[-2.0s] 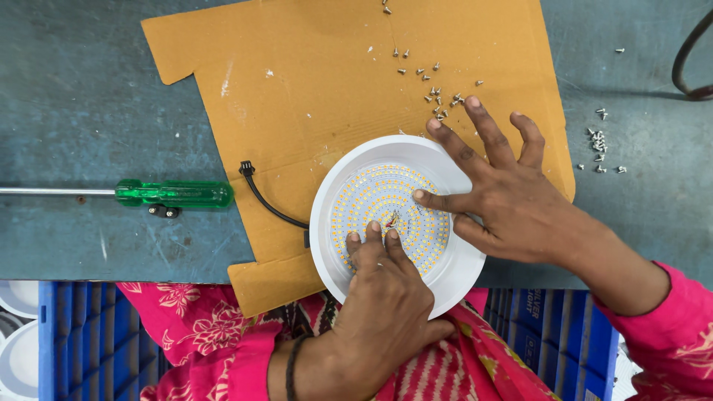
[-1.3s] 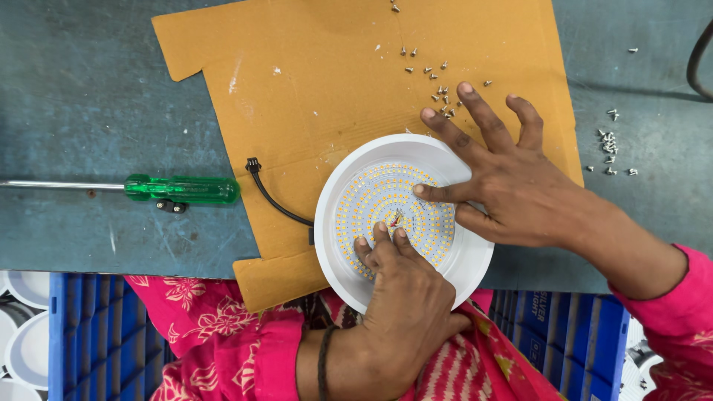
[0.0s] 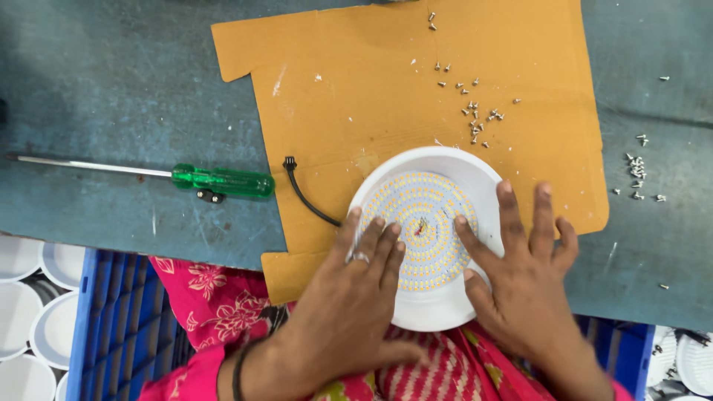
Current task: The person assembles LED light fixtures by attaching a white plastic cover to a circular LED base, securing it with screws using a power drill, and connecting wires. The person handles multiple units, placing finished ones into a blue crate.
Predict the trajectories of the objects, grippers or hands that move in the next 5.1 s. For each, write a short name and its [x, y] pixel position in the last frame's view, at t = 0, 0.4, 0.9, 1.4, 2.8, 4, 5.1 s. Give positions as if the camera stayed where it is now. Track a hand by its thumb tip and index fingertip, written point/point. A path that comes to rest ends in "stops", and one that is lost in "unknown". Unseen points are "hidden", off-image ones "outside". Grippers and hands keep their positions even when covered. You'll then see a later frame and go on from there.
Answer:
left hand: [429, 359]/[393, 236] [425, 348]/[391, 249] [431, 346]/[389, 256] [429, 334]/[390, 260] [394, 304]/[390, 260] [396, 301]/[388, 265] [400, 299]/[391, 265]

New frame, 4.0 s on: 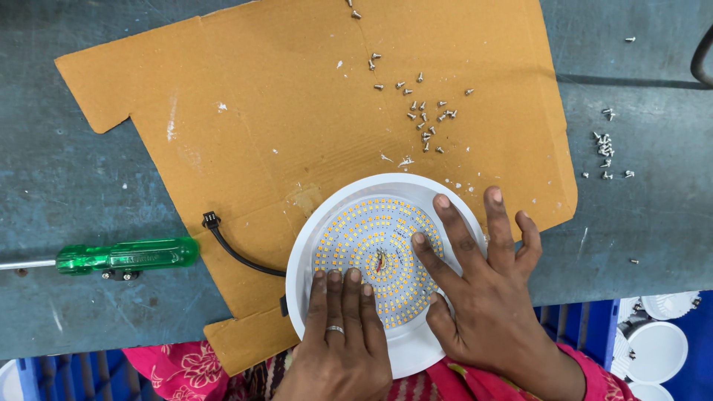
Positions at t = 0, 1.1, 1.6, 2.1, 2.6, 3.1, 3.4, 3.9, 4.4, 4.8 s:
left hand: [367, 326]/[353, 288] [371, 324]/[356, 288] [372, 320]/[356, 288] [378, 318]/[359, 285] [386, 325]/[366, 286] [405, 336]/[386, 295] [408, 336]/[391, 295] [420, 337]/[402, 291] [427, 330]/[411, 283] [429, 330]/[416, 283]
right hand: [436, 294]/[419, 241] [436, 294]/[421, 240] [433, 293]/[417, 234] [430, 292]/[417, 233] [434, 287]/[414, 231] [433, 285]/[409, 225] [436, 277]/[407, 223] [433, 262]/[402, 221] [436, 248]/[398, 218] [429, 244]/[392, 216]

